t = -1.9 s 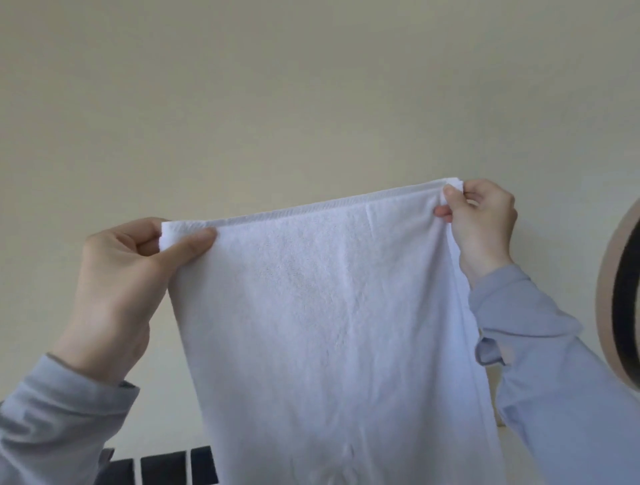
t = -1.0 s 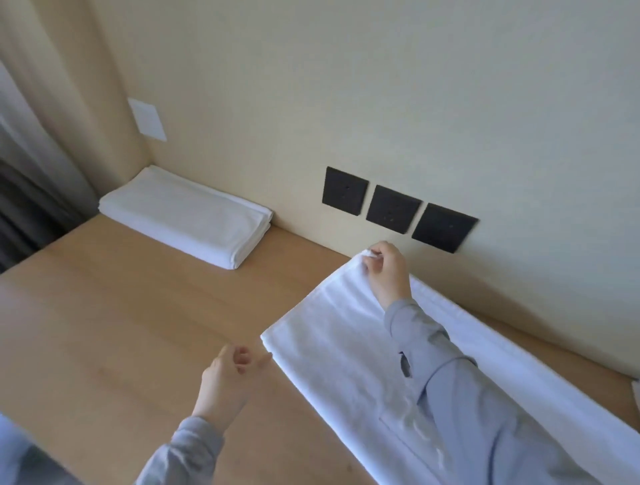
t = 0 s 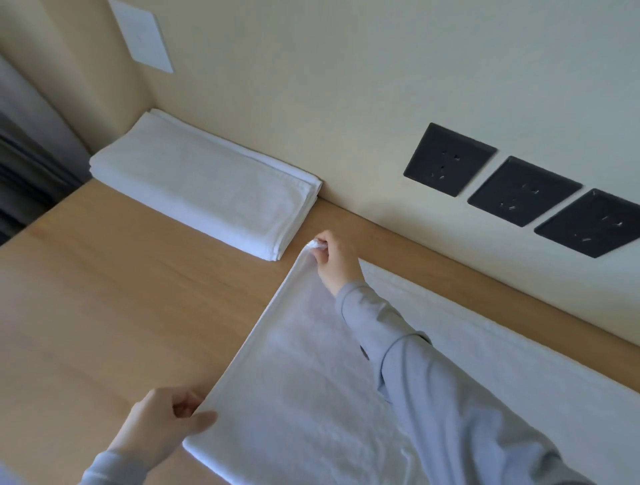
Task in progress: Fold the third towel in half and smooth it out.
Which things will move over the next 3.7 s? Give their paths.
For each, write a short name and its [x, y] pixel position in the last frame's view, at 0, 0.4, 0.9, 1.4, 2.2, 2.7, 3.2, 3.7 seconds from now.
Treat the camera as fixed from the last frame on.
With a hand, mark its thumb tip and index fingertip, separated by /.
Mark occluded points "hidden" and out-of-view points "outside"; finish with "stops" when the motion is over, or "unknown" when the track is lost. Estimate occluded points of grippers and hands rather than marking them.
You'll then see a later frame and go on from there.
white hotel towel: [390, 410] [435, 394] [426, 409] [412, 421] [443, 435] [452, 438] [462, 441] [483, 452]
left hand: [213, 424]/[202, 427] [289, 362]/[282, 346] [290, 367]/[283, 334] [291, 372]/[282, 330] [324, 374]/[303, 335] [427, 399]/[404, 351] stops
right hand: [320, 248]/[317, 240] [285, 346]/[271, 322] [294, 351]/[298, 315] [426, 309]/[445, 284] [530, 398]/[542, 369] [578, 393]/[585, 364] [486, 482]/[486, 434] outside

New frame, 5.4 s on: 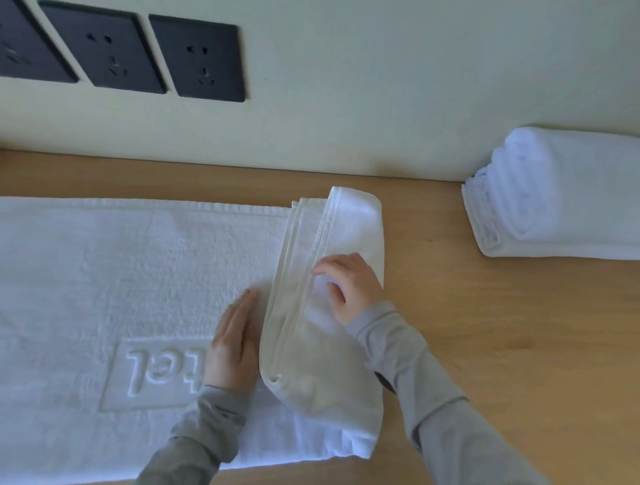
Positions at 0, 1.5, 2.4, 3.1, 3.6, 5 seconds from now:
white hotel towel: [180, 325] [163, 325] [158, 329] [171, 333] [253, 322] [263, 319]
left hand: [254, 315]/[255, 292] [280, 396]/[258, 393] [268, 407]/[244, 415] [395, 408]/[388, 374] [363, 367]/[352, 325] [299, 299]/[287, 265]
right hand: [338, 284]/[315, 272] [329, 203]/[329, 177] [302, 199]/[303, 200] [333, 249]/[312, 185] [439, 288]/[443, 262] [301, 269]/[304, 237]

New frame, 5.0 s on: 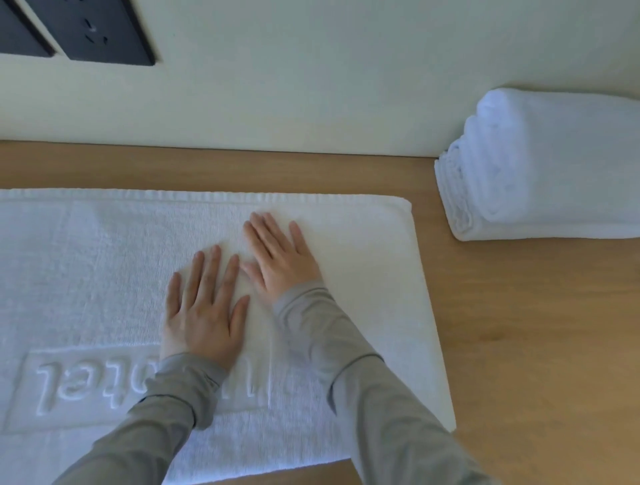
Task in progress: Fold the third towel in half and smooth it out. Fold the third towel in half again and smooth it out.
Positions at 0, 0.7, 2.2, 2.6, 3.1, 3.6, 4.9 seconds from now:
white hotel towel: [200, 320] [214, 326] [170, 328] [180, 352] [211, 346] [239, 349] outside
left hand: [241, 295]/[230, 257] [243, 294]/[233, 255] [257, 302]/[232, 275] [424, 392]/[375, 375] [394, 414]/[373, 437] [412, 431]/[426, 448] unknown
right hand: [246, 262]/[252, 225] [350, 388]/[361, 340] [405, 300]/[405, 260] [366, 263]/[350, 228] [379, 206]/[378, 190] [379, 180]/[382, 168] outside

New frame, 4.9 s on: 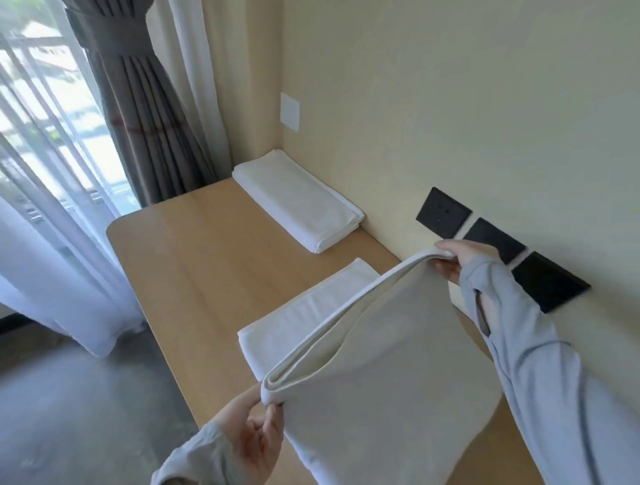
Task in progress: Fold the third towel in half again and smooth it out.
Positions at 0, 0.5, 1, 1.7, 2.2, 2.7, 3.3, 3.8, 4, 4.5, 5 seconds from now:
white hotel towel: [370, 375] [332, 349] [345, 346] [337, 343] [339, 352] [346, 342] [349, 357] [352, 362] [350, 365] [357, 369] [354, 367]
right hand: [434, 249]/[439, 249] [359, 258]/[362, 260] [340, 284]/[335, 282] [337, 271]/[354, 266] [336, 266]/[355, 263] [310, 308]/[306, 291] [315, 354]/[315, 326] [392, 359]/[395, 333] [383, 400]/[376, 369] [402, 424]/[392, 385] [461, 364]/[467, 340]

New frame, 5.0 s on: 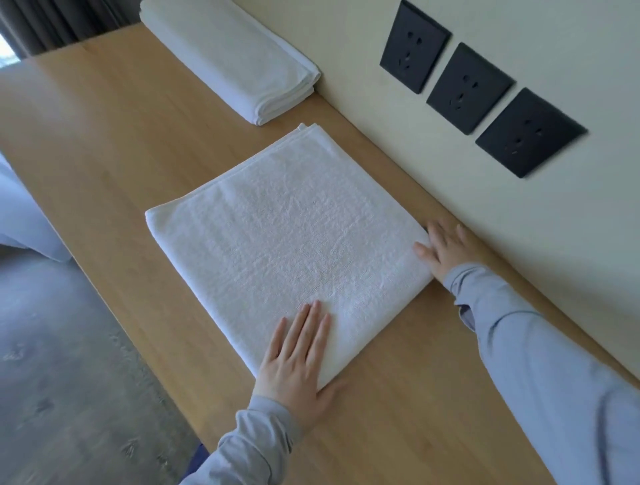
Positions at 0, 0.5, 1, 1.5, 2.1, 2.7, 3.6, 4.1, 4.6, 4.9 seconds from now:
white hotel towel: [295, 250] [296, 257] [295, 260] [308, 281] [342, 353] [336, 340] [337, 341] [367, 311] [388, 298] [387, 296]
left hand: [344, 378]/[323, 320] [267, 283]/[237, 246] [213, 274]/[210, 284] [208, 235]/[201, 259] [322, 282]/[317, 246] [279, 304]/[295, 259] [199, 362]/[246, 327] [305, 209]/[300, 213] [348, 187]/[321, 212] [334, 192]/[314, 216]
right hand: [416, 243]/[428, 219] [322, 240]/[319, 205] [358, 189]/[380, 191] [390, 217]/[422, 230] [411, 379]/[434, 375] [367, 405]/[409, 385] outside/[365, 464] [462, 377]/[470, 376] [475, 309]/[478, 317] [501, 326]/[502, 338]

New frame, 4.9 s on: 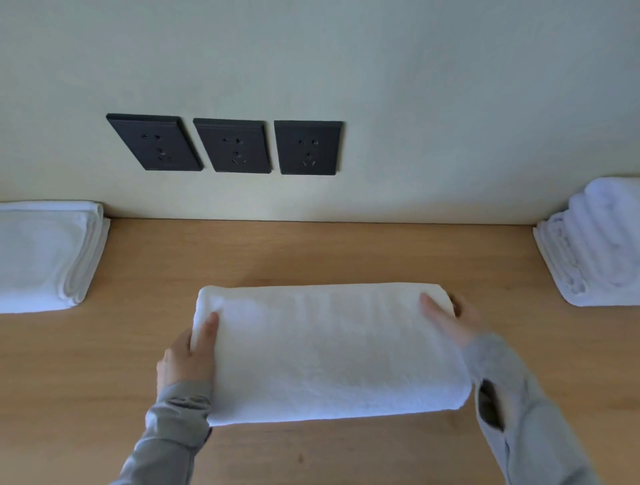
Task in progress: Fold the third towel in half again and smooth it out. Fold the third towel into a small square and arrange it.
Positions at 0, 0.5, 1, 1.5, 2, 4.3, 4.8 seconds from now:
left hand: [207, 316]/[211, 344] [215, 306]/[217, 341] [327, 333]/[314, 292] [254, 334]/[235, 289] [224, 427]/[242, 340] unknown
right hand: [417, 291]/[425, 295] [417, 289]/[426, 292] [339, 327]/[340, 303] [387, 337]/[397, 296] [399, 418]/[387, 339] unknown

